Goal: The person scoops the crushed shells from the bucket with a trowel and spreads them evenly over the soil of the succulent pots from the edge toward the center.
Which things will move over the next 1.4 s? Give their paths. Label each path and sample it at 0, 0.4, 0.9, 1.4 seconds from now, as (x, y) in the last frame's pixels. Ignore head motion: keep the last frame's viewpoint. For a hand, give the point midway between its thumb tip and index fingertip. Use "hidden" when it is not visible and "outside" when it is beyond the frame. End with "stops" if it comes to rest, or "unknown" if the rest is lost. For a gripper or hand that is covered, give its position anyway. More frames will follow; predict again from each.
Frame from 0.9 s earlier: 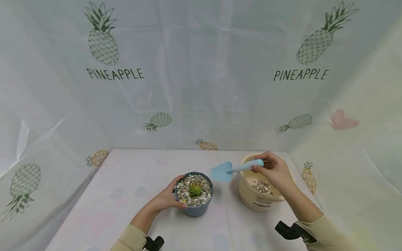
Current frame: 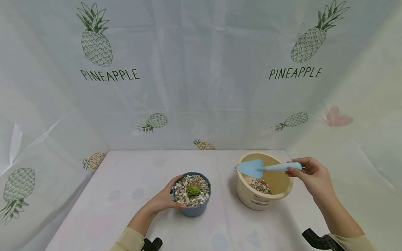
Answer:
light blue trowel: (266, 168) (271, 171) (268, 184) (266, 186)
right hand: (293, 167) (297, 170) (285, 178) (282, 182)

